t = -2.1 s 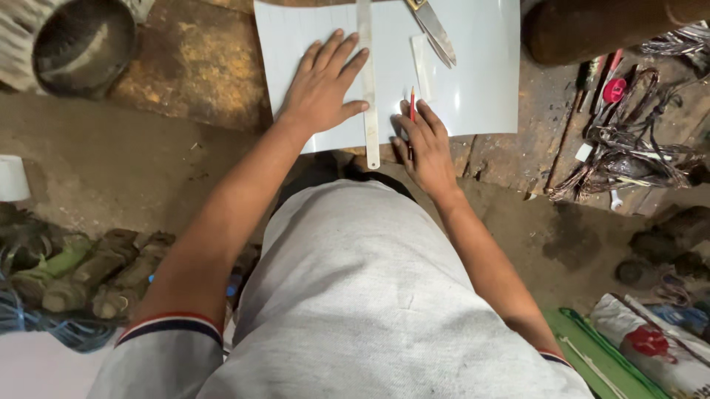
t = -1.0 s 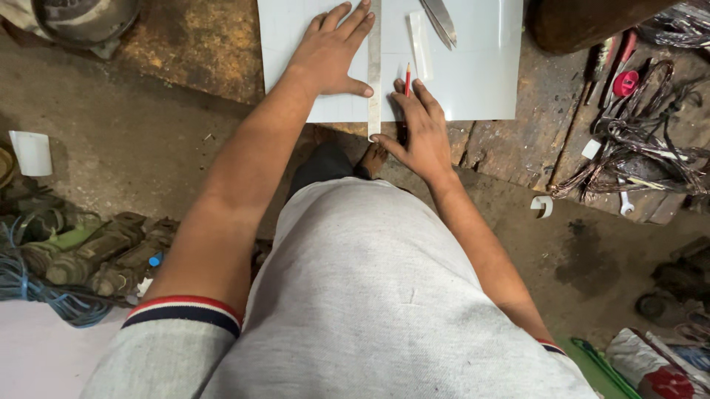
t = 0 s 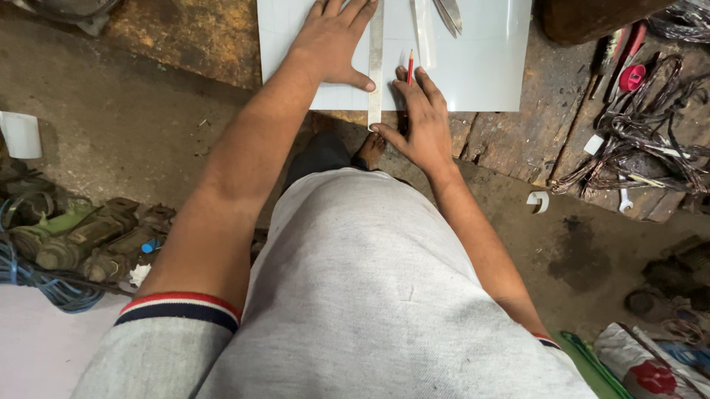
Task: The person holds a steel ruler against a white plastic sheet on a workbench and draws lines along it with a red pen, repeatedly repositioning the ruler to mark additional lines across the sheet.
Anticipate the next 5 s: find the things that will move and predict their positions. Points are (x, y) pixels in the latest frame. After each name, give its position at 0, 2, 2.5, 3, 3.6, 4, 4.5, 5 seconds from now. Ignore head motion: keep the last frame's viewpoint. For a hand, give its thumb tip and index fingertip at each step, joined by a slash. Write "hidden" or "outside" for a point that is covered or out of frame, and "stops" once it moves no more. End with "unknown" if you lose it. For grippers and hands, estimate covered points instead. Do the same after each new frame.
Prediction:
steel ruler: (376, 44) hidden (381, 58) (339, 50) (287, 40) (288, 45) (288, 45) (287, 30)
red pen: (409, 75) (401, 127) (414, 117) (429, 107) (428, 89) (431, 89) (437, 92) (442, 95)
small white plastic strip: (423, 33) (423, 33) (423, 33) (423, 33) (415, 58) (416, 60) (419, 60) (425, 61)
right hand: (374, 129)/(398, 82) (395, 125)/(392, 105) unknown

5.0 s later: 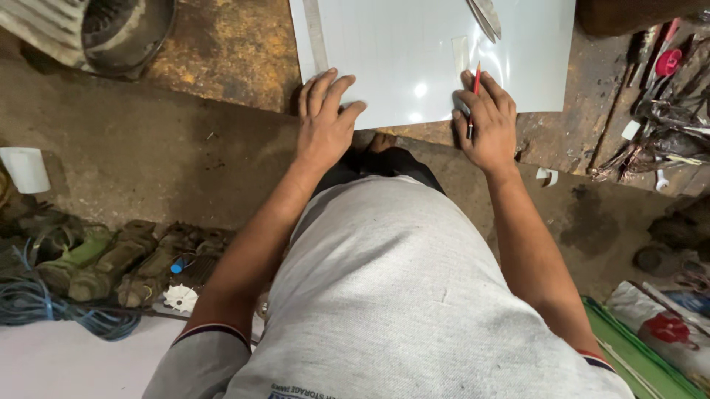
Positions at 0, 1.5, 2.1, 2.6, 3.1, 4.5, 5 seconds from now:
steel ruler: (317, 44) (314, 65) stops
red pen: (475, 94) (445, 152) (465, 158) (459, 152) (457, 144) (469, 118) (465, 14)
small white plastic strip: (461, 64) (432, 124) (431, 133) (430, 132) (430, 127) (430, 30) (431, 33)
left hand: (354, 112)/(361, 109) (428, 135)/(434, 113) (423, 144)/(430, 124) (424, 146)/(431, 125) (420, 147)/(430, 125) (420, 26)/outside (424, 28)/outside
right hand: (458, 113)/(460, 95) (432, 164)/(434, 147) (460, 146)/(466, 133) (452, 141)/(454, 131) (446, 131)/(445, 124) (464, 109)/(462, 98) outside

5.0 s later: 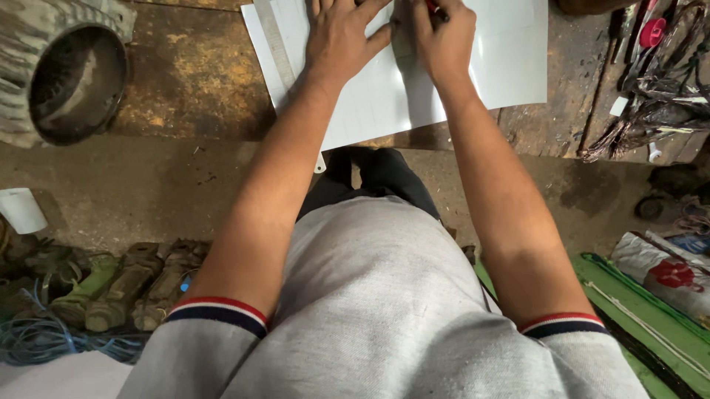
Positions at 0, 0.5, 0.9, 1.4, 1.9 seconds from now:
steel ruler: (284, 73) (284, 73) (287, 80) (390, 61) (388, 59)
red pen: (434, 8) (448, 54) (458, 89) (452, 85) (450, 81)
small white plastic strip: (402, 31) (428, 45) (452, 57) (444, 53) (441, 54)

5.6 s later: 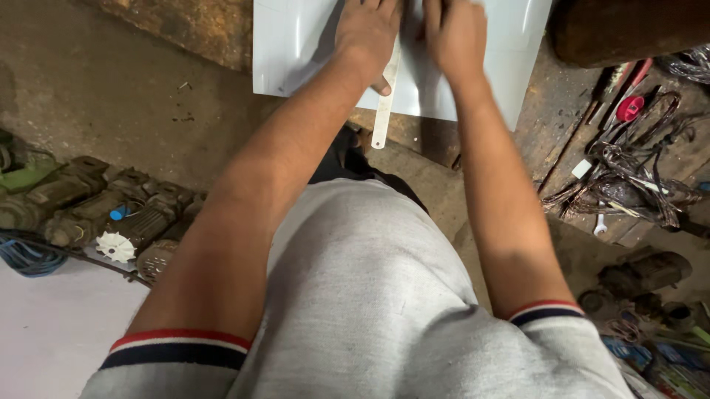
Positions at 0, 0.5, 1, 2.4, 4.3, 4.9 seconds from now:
steel ruler: (390, 69) (392, 66) (365, 61) stops
red pen: hidden hidden (408, 116) (402, 131) (458, 96) (453, 98)
small white plastic strip: hidden (437, 73) (397, 124) (392, 126) hidden hidden
left hand: (379, 95)/(392, 2) (381, 94)/outside (366, 92)/(377, 41) (387, 126)/(402, 99) unknown
right hand: outside/(425, 3) (425, 122)/(424, 118) (399, 152)/(406, 129) (405, 142)/(405, 128) (452, 95)/(452, 79) outside

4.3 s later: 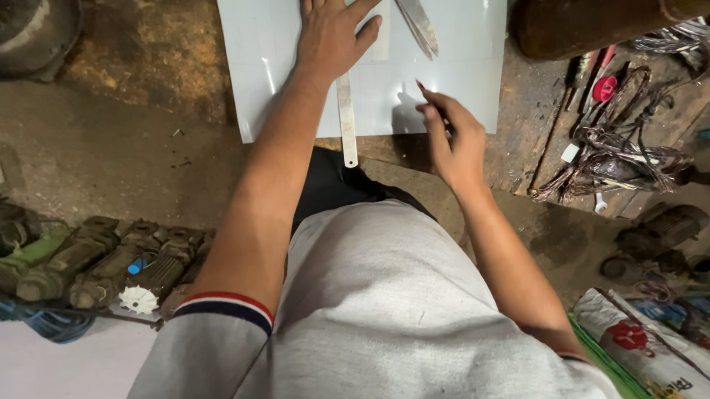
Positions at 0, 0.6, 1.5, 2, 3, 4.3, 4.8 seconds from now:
steel ruler: (344, 86) (344, 86) (346, 70) (379, 71) (383, 75) (381, 82) (383, 84)
red pen: (436, 107) (432, 108) (427, 110) (432, 99) (430, 97) (410, 126) (401, 40)
right hand: (430, 107)/(427, 92) (379, 20)/outside (413, 140)/(419, 111) (392, 148)/(419, 105) (387, 149)/(417, 103) (407, 126)/(405, 114) (401, 3)/(404, 30)

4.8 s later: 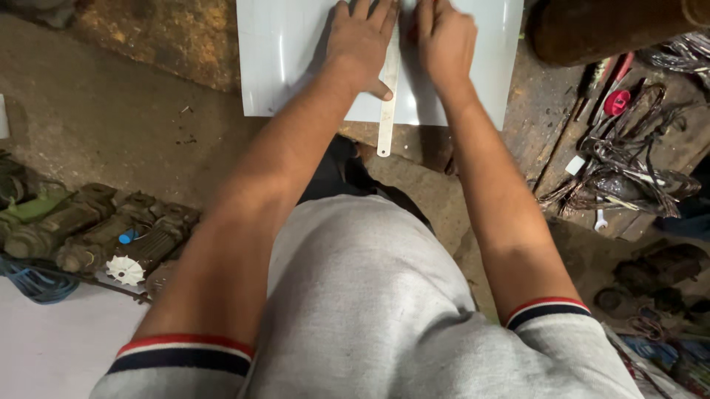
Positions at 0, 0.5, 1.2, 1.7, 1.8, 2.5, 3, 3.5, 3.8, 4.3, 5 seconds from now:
steel ruler: (390, 73) (392, 74) (392, 64) (346, 37) (338, 38) (262, 63) (254, 61) stops
red pen: (414, 31) (412, 69) (409, 120) (417, 108) (416, 100) (374, 119) (383, 118) (379, 127) (364, 138) (402, 139) (401, 150)
small white plastic strip: hidden hidden (392, 113) (401, 97) (404, 85) (359, 108) (358, 107) (362, 102) (360, 108) (356, 117) (356, 120)
large white plastic sheet: (377, 50) (377, 50) (377, 50) (344, 34) (337, 31) (328, 30) stops
left hand: (383, 99)/(391, 0) (383, 99)/(391, 5) (383, 92)/outside (315, 55)/outside (316, 32)/outside (282, 28)/(281, 5) (353, 117)/(365, 92) (350, 101)/(361, 88) (345, 112)/(360, 92) (357, 134)/(362, 94) (355, 135)/(361, 100)

